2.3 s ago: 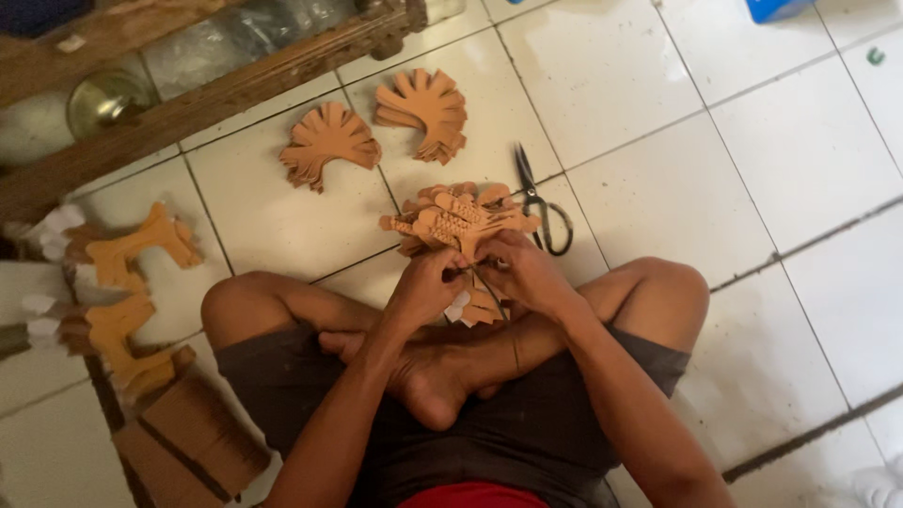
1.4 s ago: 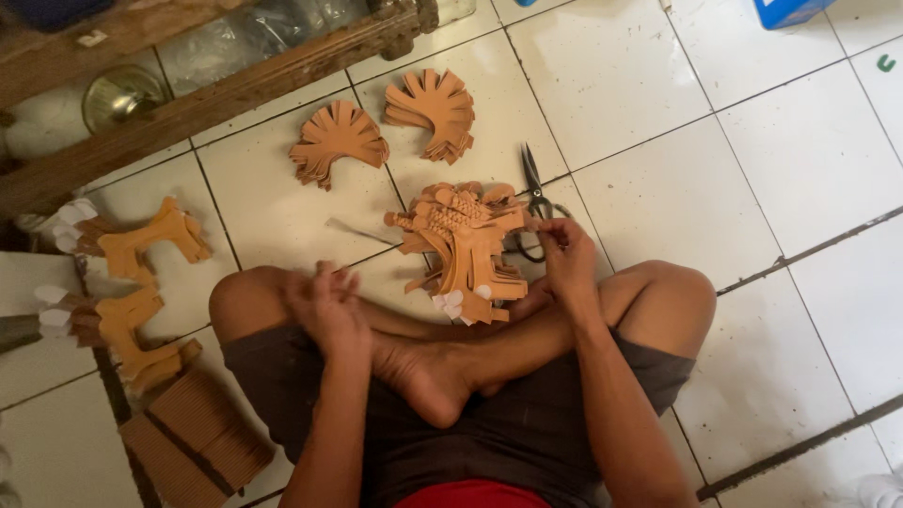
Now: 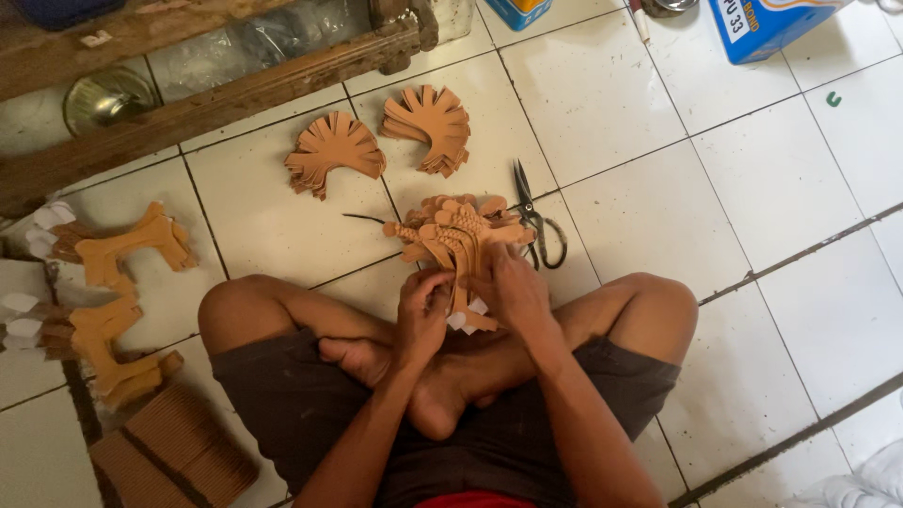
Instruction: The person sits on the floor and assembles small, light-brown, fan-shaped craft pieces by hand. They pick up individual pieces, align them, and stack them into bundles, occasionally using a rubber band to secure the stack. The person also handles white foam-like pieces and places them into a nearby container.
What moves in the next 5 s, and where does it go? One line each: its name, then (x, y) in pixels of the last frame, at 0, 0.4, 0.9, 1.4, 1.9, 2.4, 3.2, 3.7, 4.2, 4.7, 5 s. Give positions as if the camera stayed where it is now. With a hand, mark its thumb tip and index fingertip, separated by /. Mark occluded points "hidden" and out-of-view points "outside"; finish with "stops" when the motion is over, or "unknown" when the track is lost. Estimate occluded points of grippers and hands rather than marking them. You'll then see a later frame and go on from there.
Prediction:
stack of light-brown cutouts with white tabs: hidden hidden (477, 247) (482, 234) (474, 246) (471, 244) (440, 264) (437, 256) (445, 259) (450, 255) (486, 241)
left hand: (444, 287)/(447, 273) (426, 275)/(418, 264) (431, 274)/(423, 269) (465, 276)/(414, 259) (443, 270)/(421, 265) (441, 274)/(422, 266) (436, 277)/(422, 265) (434, 271)/(420, 257) (442, 269)/(444, 276) (443, 283)/(427, 261) (440, 271)/(438, 267)
right hand: (469, 280)/(493, 262) (443, 269)/(460, 263) (488, 237)/(496, 225) (502, 227)/(504, 213) (466, 254)/(502, 218) (488, 257)/(493, 226) (451, 278)/(466, 225) (448, 289)/(468, 223) (448, 289)/(472, 225) (452, 264)/(476, 215) (476, 254)/(491, 207)

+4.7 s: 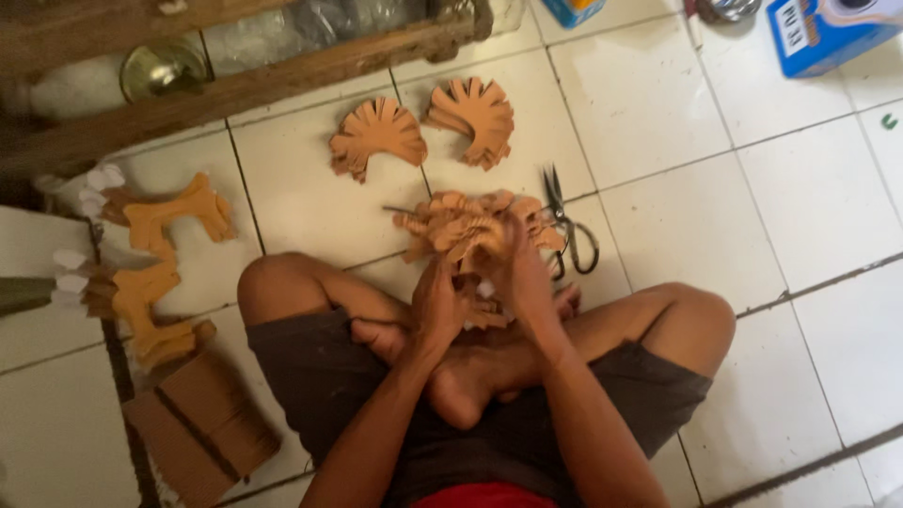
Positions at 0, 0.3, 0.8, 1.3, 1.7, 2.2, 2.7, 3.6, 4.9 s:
stack of light-brown cutouts with white tabs: (483, 248) (521, 237) (544, 233) (473, 254) (497, 245) (494, 253) (483, 253) (762, 143) (736, 255)
left hand: (473, 276)/(459, 252) (470, 264)/(467, 259) (456, 280)/(442, 281) (470, 284)/(464, 263) (478, 285)/(457, 262) (458, 268)/(457, 264) (459, 271)/(453, 257) (496, 281)/(500, 241) (480, 267)/(450, 245)
right hand: (483, 257)/(512, 211) (510, 249)/(530, 204) (529, 235)/(555, 203) (476, 267)/(501, 215) (496, 251)/(507, 203) (494, 258)/(510, 206) (480, 262)/(495, 216) (731, 169)/(764, 140) (500, 280)/(497, 259)

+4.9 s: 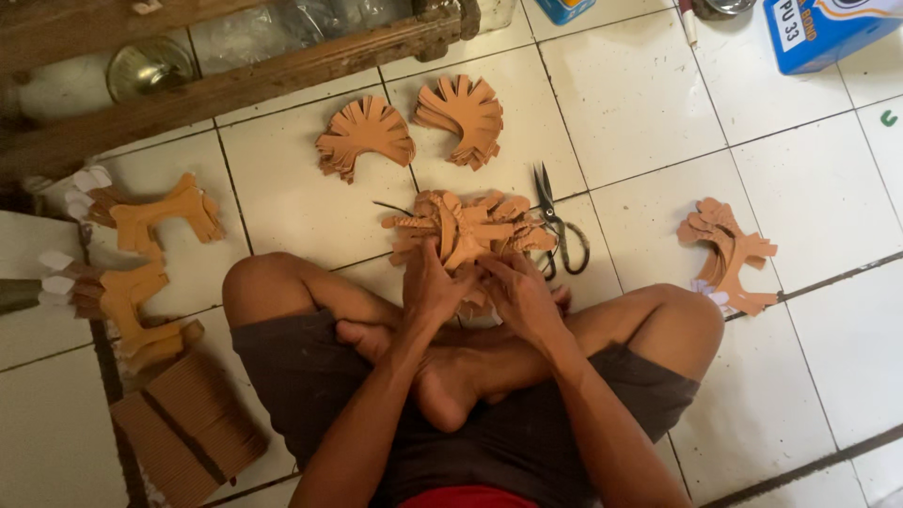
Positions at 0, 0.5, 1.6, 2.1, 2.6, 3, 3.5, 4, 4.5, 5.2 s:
stack of light-brown cutouts with white tabs: (449, 233) (441, 247) (414, 258) (409, 258) (410, 258) (399, 256) (396, 255) (387, 258) (392, 259) (359, 266)
left hand: (471, 267)/(440, 245) (450, 257)/(424, 250) (431, 260)/(413, 253) (433, 262)/(427, 257) (439, 263)/(433, 257) (414, 257)/(415, 259) (422, 256)/(412, 253) (402, 260)/(400, 256) (406, 262)/(404, 266) (381, 274)/(395, 269)
right hand: (489, 281)/(486, 259) (494, 267)/(496, 252) (477, 269)/(484, 261) (478, 269)/(486, 263) (438, 305)/(433, 289) (456, 270)/(450, 257) (452, 276)/(435, 266) (446, 278)/(435, 251) (436, 257)/(445, 247) (441, 261)/(439, 257)

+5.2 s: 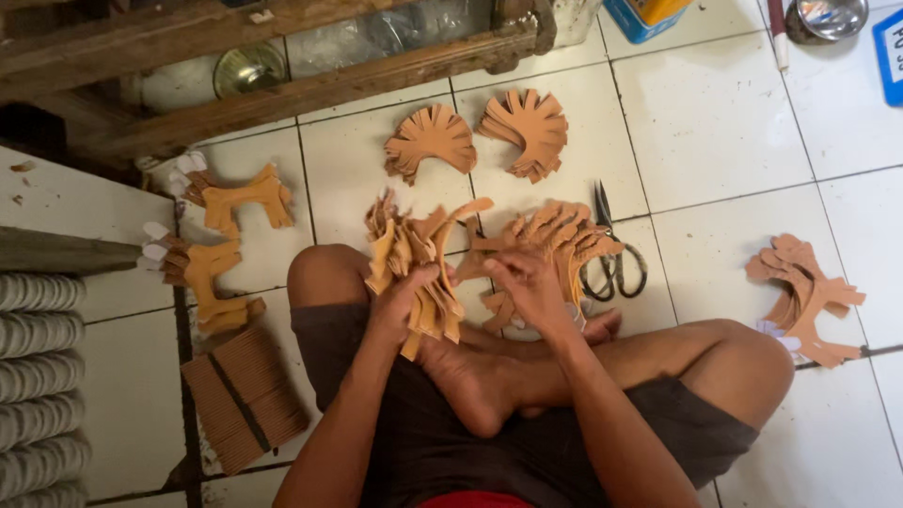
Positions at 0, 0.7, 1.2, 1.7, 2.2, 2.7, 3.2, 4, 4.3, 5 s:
stack of light-brown cutouts with white tabs: (411, 265) (373, 191) (342, 150) (342, 176) (343, 185) stops
bunch of yellow-backed brown cutouts: (459, 226) (593, 247) (599, 251) (603, 274) (485, 268) (481, 264) (464, 254) (449, 265) (407, 271) (441, 267)
left hand: (431, 275)/(444, 271) (390, 219)/(384, 209) (364, 182)/(355, 173) (358, 183)/(341, 181) (468, 275)/(484, 278) (476, 281)/(484, 281) (466, 268)/(467, 273) (457, 275)/(460, 272) (416, 269)/(417, 271) (446, 270)/(448, 264)
right hand: (491, 269)/(489, 264) (582, 262)/(577, 256) (592, 263)/(587, 256) (603, 278)/(596, 278) (498, 273)/(508, 256) (490, 281)/(502, 269) (506, 280)/(511, 266) (472, 260)/(481, 250) (501, 244)/(499, 253) (488, 275)/(481, 260)

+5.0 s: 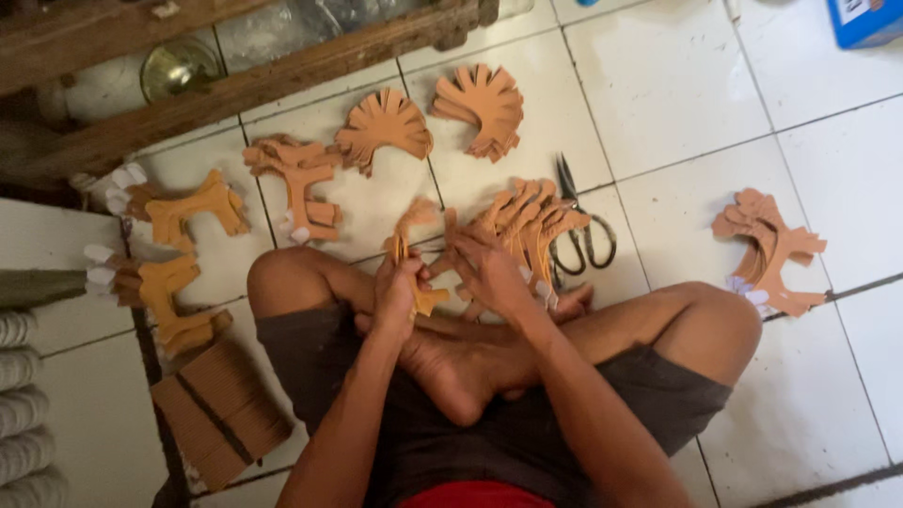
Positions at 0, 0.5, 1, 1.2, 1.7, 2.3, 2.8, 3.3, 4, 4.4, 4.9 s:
bunch of yellow-backed brown cutouts: (411, 258) (400, 282) (405, 277) (435, 271) (444, 264) (410, 254) (406, 247) (440, 248) (525, 264) (544, 294) (544, 300)
left hand: (417, 260)/(418, 254) (387, 271)/(398, 273) (418, 260)/(415, 278) (447, 267)/(449, 273) (461, 263)/(460, 263) (416, 257)/(410, 246) (419, 262)/(411, 238) (450, 254)/(460, 246) (536, 274)/(561, 278) (558, 323)/(578, 315) (544, 282)/(582, 297)
right hand: (457, 261)/(448, 247) (440, 250)/(439, 245) (466, 270)/(490, 256) (463, 266)/(489, 246) (489, 261)/(491, 243) (497, 237)/(495, 227) (451, 273)/(444, 253) (467, 262)/(480, 238) (548, 256)/(549, 221) (527, 301)/(528, 262) (562, 272)/(556, 258)

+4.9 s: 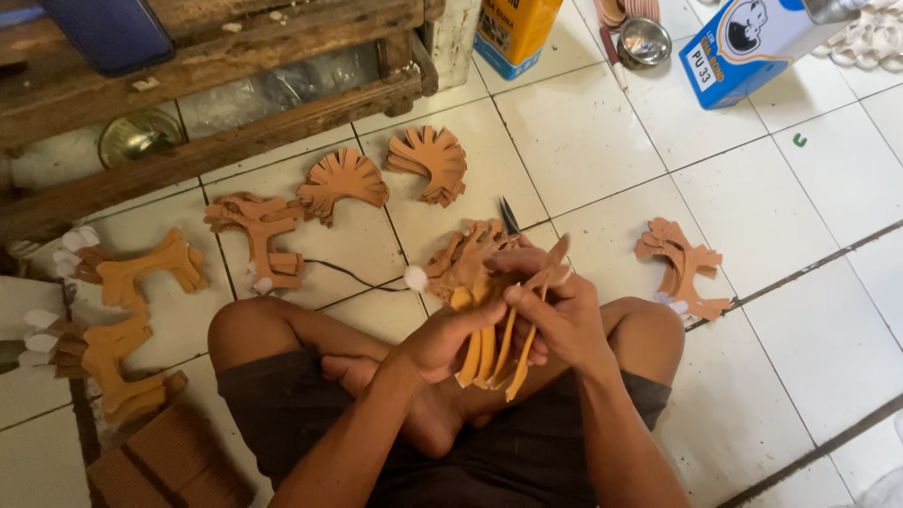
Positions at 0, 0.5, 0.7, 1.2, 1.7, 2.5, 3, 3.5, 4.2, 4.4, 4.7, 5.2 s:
bunch of yellow-backed brown cutouts: (501, 317) (511, 315) (513, 314) (498, 316) (502, 310) (472, 322) (473, 308) (432, 299) (363, 310) (364, 311) (361, 310) (380, 303)
left hand: (499, 300)/(533, 312) (524, 328)/(542, 321) (512, 325)/(536, 312) (488, 304)/(510, 303) (464, 300)/(473, 300) (483, 327)/(493, 301) (489, 312)/(499, 294) (435, 298)/(442, 285) (388, 298)/(392, 306) (387, 299)/(390, 304) (380, 294)/(382, 309) (398, 295)/(397, 301)
right hand: (514, 291)/(507, 280) (507, 301)/(514, 276) (513, 294)/(513, 275) (522, 287)/(506, 281) (501, 288)/(498, 271) (452, 318)/(436, 282) (481, 280)/(472, 272) (492, 267)/(486, 230) (441, 300)/(454, 276) (452, 295)/(459, 282) (467, 282)/(476, 272) (470, 288)/(488, 271)

